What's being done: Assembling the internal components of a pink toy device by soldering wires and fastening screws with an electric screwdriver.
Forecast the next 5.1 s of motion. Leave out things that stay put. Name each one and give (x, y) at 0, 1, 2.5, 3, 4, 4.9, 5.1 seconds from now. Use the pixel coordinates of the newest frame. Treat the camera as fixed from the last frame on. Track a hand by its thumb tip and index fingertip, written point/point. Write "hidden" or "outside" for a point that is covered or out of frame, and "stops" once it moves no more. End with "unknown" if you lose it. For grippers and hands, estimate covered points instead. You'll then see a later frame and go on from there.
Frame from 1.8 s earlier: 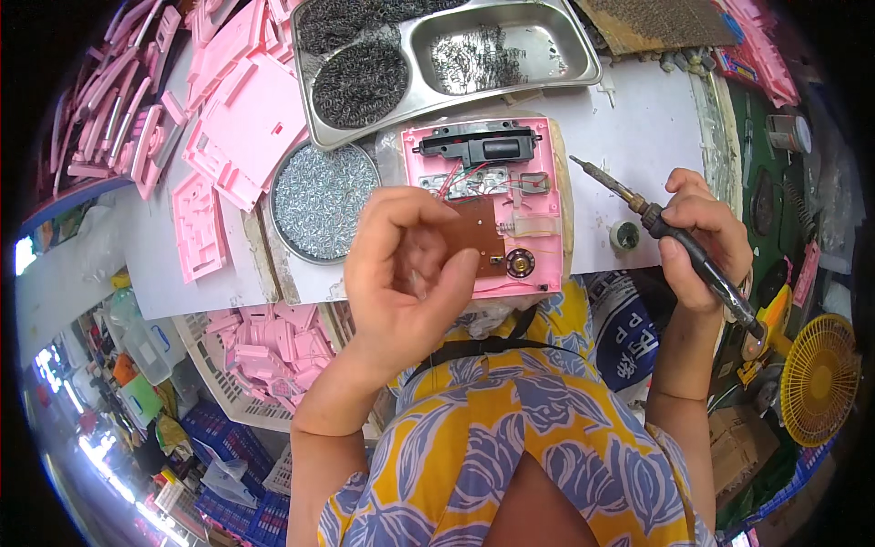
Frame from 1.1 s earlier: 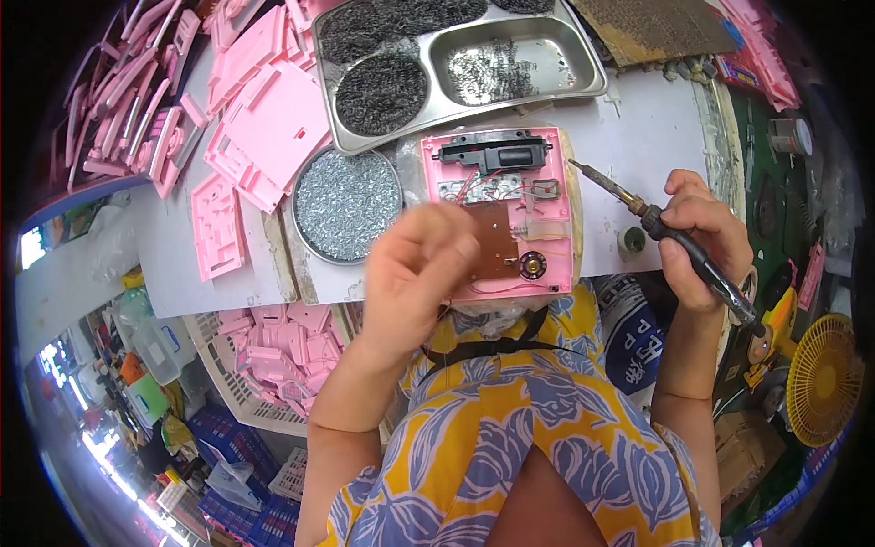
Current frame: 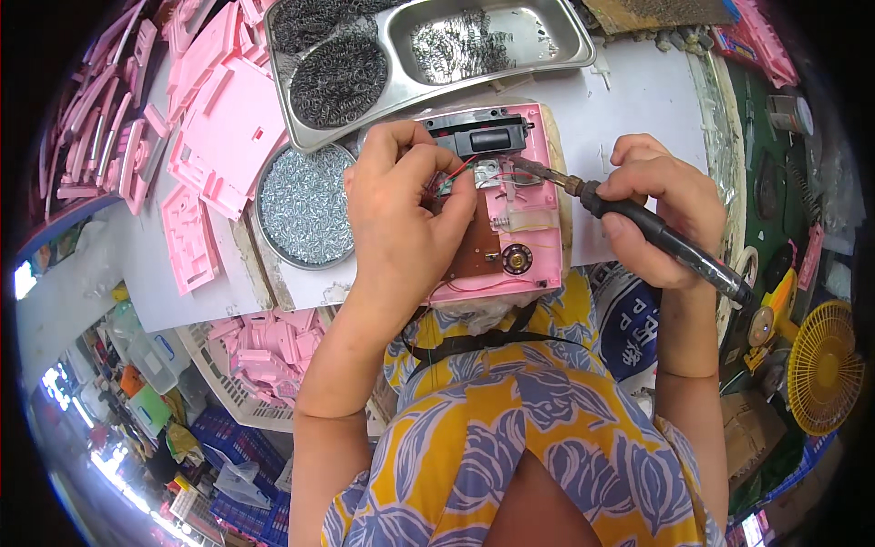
soldering iron: (629, 216) (606, 205) (709, 239) (710, 271) (739, 259) (642, 308) (639, 303)
thin red wire: (462, 167) (462, 165) hidden (443, 165) stops
left hand: (458, 175)/(448, 165) (460, 171)/(451, 164) (473, 214)/(451, 194) (500, 325)/(479, 295) (510, 240)/(508, 227) (500, 237)/(495, 231) (500, 238)/(498, 232)
right hand: (609, 221)/(609, 191) (582, 212)/(581, 181) (675, 236)/(683, 206) (646, 249)/(678, 199) (688, 247)/(708, 210) (608, 300)/(613, 277) (605, 296)/(610, 275)

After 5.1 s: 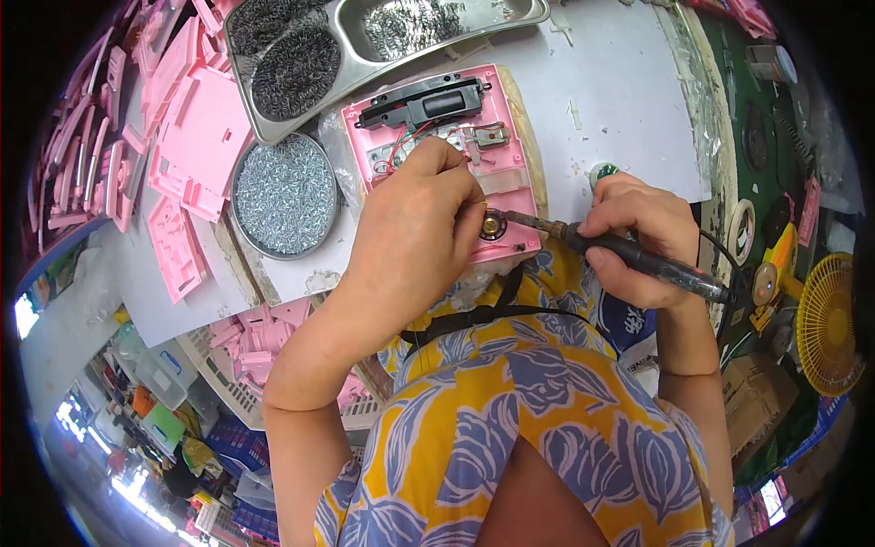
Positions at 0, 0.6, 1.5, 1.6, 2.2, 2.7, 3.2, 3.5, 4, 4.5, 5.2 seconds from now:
soldering iron: (611, 246) (635, 242) (625, 248) (615, 249) (621, 247) (828, 246) (811, 171) stops
left hand: (471, 206)/(468, 199) (470, 209)/(468, 199) (483, 220)/(484, 204) (482, 220)/(484, 205) (475, 216)/(487, 200) (474, 218)/(486, 202) (446, 218)/(462, 170) (430, 193)/(437, 162) (445, 166)/(454, 142) (443, 175)/(452, 149) (444, 191)/(454, 150)
right hand: (588, 255)/(589, 230) (620, 251)/(621, 221) (606, 259)/(607, 231) (600, 258)/(601, 232) (606, 255)/(605, 227) (834, 243)/(835, 241) (800, 205)/(787, 177) (514, 242)/(515, 210) (507, 143)/(529, 131) (500, 139)/(521, 135) (635, 89)/(641, 85)

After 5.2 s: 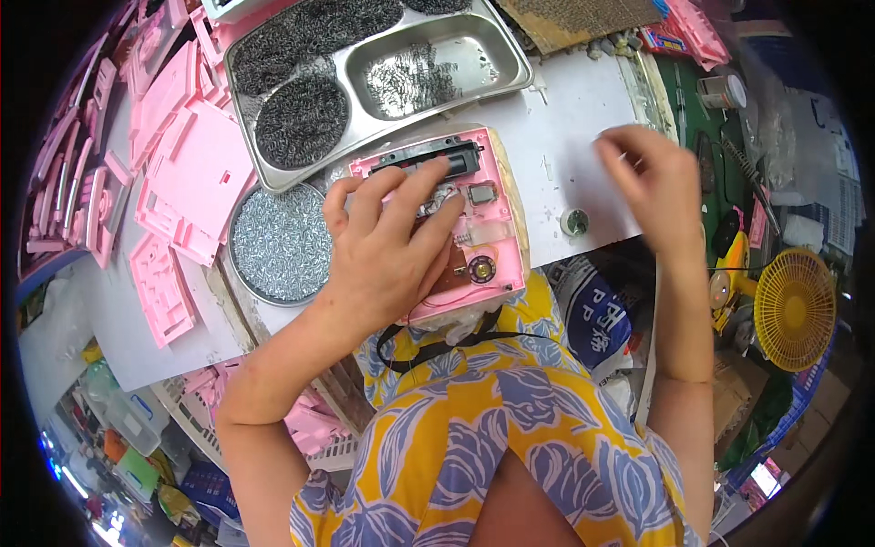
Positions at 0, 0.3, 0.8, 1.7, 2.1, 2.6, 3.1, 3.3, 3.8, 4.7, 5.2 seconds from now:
pink plastic back cover: hidden hidden hidden hidden (761, 40) (456, 155) (458, 226) (482, 249) (398, 145) (435, 220) (439, 217)
left hand: (441, 240)/(453, 204) (445, 288)/(465, 215) (433, 295)/(459, 214) (423, 289)/(440, 222) (425, 309)/(445, 215) (408, 221)/(390, 147) (423, 264)/(364, 177) (413, 308)/(307, 207) (320, 184)/(261, 96) (395, 274)/(370, 232) (284, 221)/(277, 218)
right hand: (604, 145)/(608, 139) (703, 55)/(710, 52) (492, 195)/(507, 193) (704, 36)/(713, 35) (788, 75)/(788, 62) (585, 214)/(586, 116) (515, 272)/(532, 187) (562, 295)/(576, 207) (561, 186)/(607, 62) (487, 251)/(478, 188) unknown

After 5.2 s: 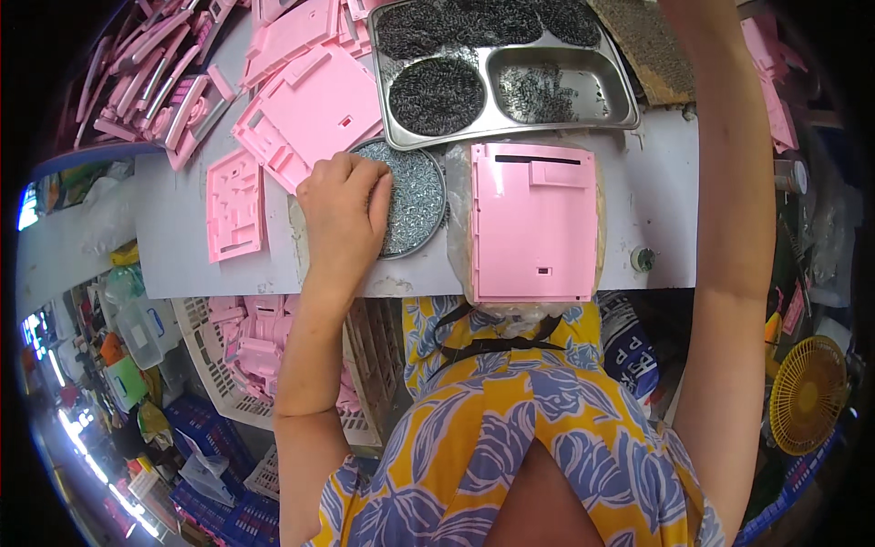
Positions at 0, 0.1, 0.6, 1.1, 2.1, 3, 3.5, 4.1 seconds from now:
grey electric screwdriver: hidden hidden (734, 265) (692, 226) (698, 378) (737, 259) (766, 282) (726, 149)
left hand: (388, 181)/(382, 177) (379, 175)/(370, 176) (511, 257)/(516, 251) (412, 216)/(399, 200) (552, 301)/(559, 290) (564, 264)/(544, 264) (569, 265)/(573, 253) (404, 202)/(392, 194)

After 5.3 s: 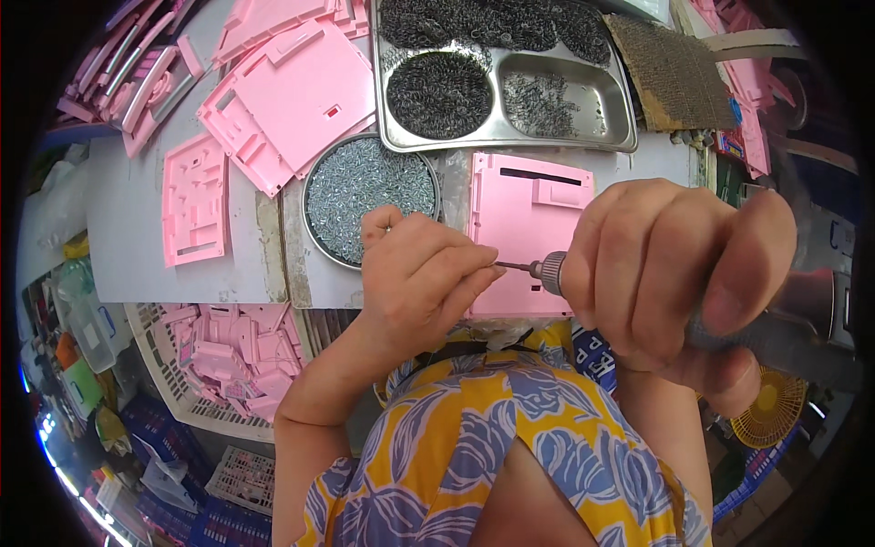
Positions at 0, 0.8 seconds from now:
grey electric screwdriver: (759, 312) (740, 322)
right hand: (730, 420)/(728, 305) (699, 418)/(698, 307)

